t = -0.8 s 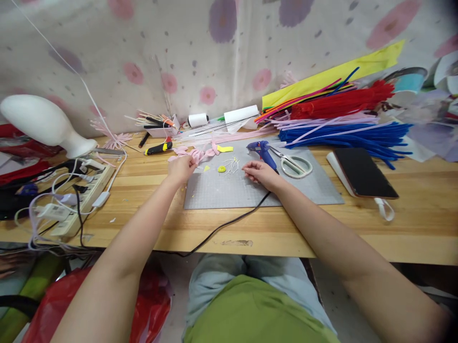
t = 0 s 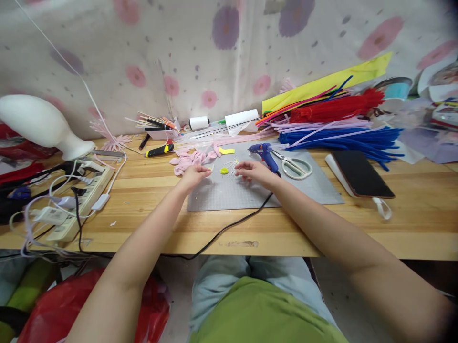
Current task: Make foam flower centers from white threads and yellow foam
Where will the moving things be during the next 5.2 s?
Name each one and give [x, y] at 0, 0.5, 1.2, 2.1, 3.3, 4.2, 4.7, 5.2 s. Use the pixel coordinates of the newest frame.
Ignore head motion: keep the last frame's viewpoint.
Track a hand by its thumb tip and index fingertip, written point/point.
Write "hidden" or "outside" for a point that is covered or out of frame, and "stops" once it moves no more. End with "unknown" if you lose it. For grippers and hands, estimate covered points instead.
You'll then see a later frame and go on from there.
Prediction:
small bunch of white threads: [235, 170] [214, 178] [212, 178] [211, 180] hidden hidden hidden hidden
left hand: [212, 172]/[211, 173] [217, 175]/[214, 176] [214, 173]/[212, 175] [217, 173]/[209, 171] [197, 173]/[201, 168] [208, 169]/[207, 164] [225, 168]/[223, 173] [245, 172]/[244, 173]
right hand: [235, 173]/[235, 170] [216, 170]/[219, 164] [215, 171]/[217, 163] [213, 172]/[216, 164] [232, 167]/[235, 160] [253, 176]/[248, 167] [282, 159]/[281, 159] [258, 163]/[261, 160]

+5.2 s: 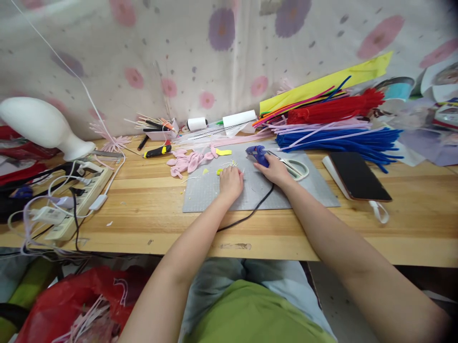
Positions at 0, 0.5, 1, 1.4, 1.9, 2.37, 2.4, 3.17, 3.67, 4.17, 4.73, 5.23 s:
blue hot glue gun: [258, 154] [262, 156] [254, 162] [248, 166] [247, 167] [248, 167] [248, 167] [248, 167] [258, 158] [264, 154] stops
small bunch of white threads: hidden [221, 172] [221, 171] [222, 171] [221, 172] [221, 172] [221, 172] [222, 172] [216, 172] [194, 169] [187, 170] [194, 168]
small yellow foam strip: [205, 172] [205, 172] [205, 172] [205, 172] [205, 172] [205, 172] [205, 172] [205, 172] [205, 172] [205, 172] [206, 171] [214, 170]
left hand: [241, 174]/[240, 175] [224, 170]/[220, 167] [222, 170]/[222, 171] [220, 169]/[220, 171] [220, 170]/[221, 172] [219, 170]/[220, 172] [219, 170]/[220, 172] [220, 170]/[220, 172] [218, 167]/[216, 169] [194, 163]/[195, 169] [186, 163]/[190, 168] [195, 163]/[198, 167]

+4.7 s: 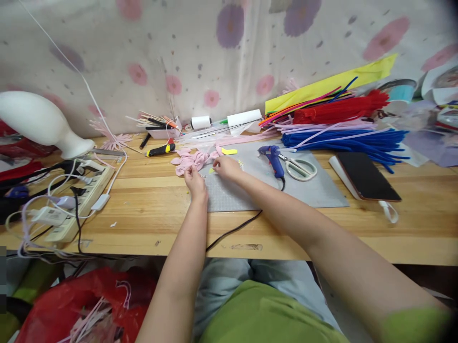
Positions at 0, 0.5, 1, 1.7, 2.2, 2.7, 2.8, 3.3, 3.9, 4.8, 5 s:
small bunch of white threads: [193, 169] [200, 167] [231, 172] stops
small yellow foam strip: [213, 171] [221, 169] [239, 171] [238, 173] [238, 174] [236, 175] [237, 175] [237, 174] [236, 172] stops
left hand: [192, 161]/[196, 167] [202, 162]/[204, 166] [232, 168]/[231, 171] [231, 170]/[231, 173] stops
right hand: [216, 169]/[215, 168] [222, 168]/[221, 167] [236, 173]/[242, 168] [237, 175]/[240, 167] [238, 177]/[238, 166] [241, 177]/[236, 167] [241, 178]/[235, 168] [239, 176]/[236, 166] [237, 175]/[238, 166] stops

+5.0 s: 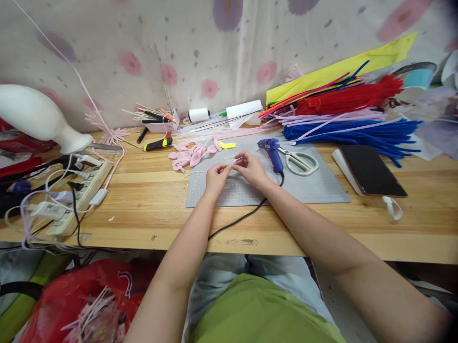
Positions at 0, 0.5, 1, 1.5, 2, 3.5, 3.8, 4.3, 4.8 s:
right hand: [233, 167]/[235, 160] [233, 169]/[229, 165] [231, 165]/[229, 166] [232, 164]/[231, 166] [233, 165]/[230, 166] [234, 157]/[239, 169] [233, 160]/[237, 170] [229, 163]/[235, 168] [233, 160]/[237, 172]

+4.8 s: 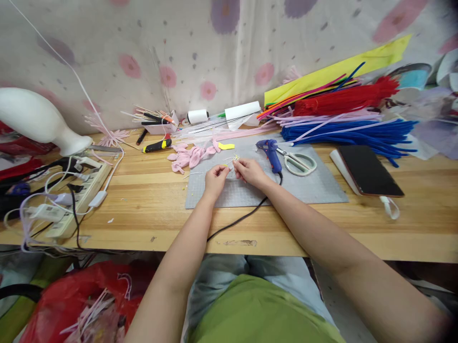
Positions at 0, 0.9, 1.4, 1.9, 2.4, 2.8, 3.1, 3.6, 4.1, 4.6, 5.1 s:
white-handled scissors: [296, 162] [296, 162] [296, 162] [296, 162] [296, 162] [296, 162] [293, 161] [332, 167] [245, 171] stops
small bunch of white threads: [235, 162] [235, 162] [235, 163] [233, 165] [230, 165] [222, 165] stops
left hand: [229, 168]/[230, 170] [227, 169]/[222, 159] [232, 169]/[233, 170] [231, 165]/[232, 168] [232, 166]/[229, 166] [226, 164]/[222, 167] stops
right hand: [231, 161]/[235, 173] [231, 160]/[237, 173] [236, 153]/[235, 172] [232, 162]/[237, 171] [231, 161]/[231, 169] [280, 165]/[289, 171] [288, 161]/[297, 160] [323, 170]/[329, 168] [246, 176]/[251, 169] stops

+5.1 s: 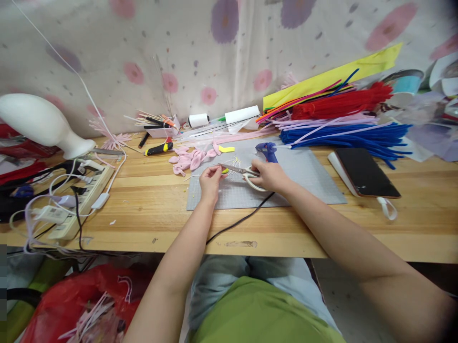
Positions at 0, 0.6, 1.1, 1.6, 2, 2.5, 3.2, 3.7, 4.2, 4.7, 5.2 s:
blue hot glue gun: [268, 151] [268, 151] [268, 151] [268, 151] [268, 151] [268, 151] [268, 151] [268, 151] [268, 151] [268, 151] [288, 152]
white-handled scissors: [245, 172] [259, 161] [310, 139] [247, 175] [245, 175] [247, 171] [249, 156] [242, 149] [245, 150] stops
small bunch of white threads: [221, 168] [219, 170] [219, 171] [221, 169] [222, 170] [223, 169] [220, 171] [226, 174] [224, 171] [227, 160] [231, 159]
left hand: [223, 166]/[220, 169] [220, 168]/[218, 169] [222, 170]/[219, 172] [225, 166]/[223, 171] [227, 167]/[221, 173] [226, 166]/[224, 170] [220, 167]/[219, 173] [224, 166]/[224, 170] [224, 163]/[223, 166] [225, 149]/[228, 154] [232, 153]/[235, 155]
right hand: [246, 178]/[253, 173] [256, 167]/[265, 163] [302, 142]/[312, 141] [246, 181]/[252, 174] [244, 181]/[250, 175] [244, 175]/[253, 172] [249, 158]/[256, 148] [247, 148]/[246, 143] [251, 152]/[251, 146] [277, 150]/[277, 147] [278, 151]/[277, 147]

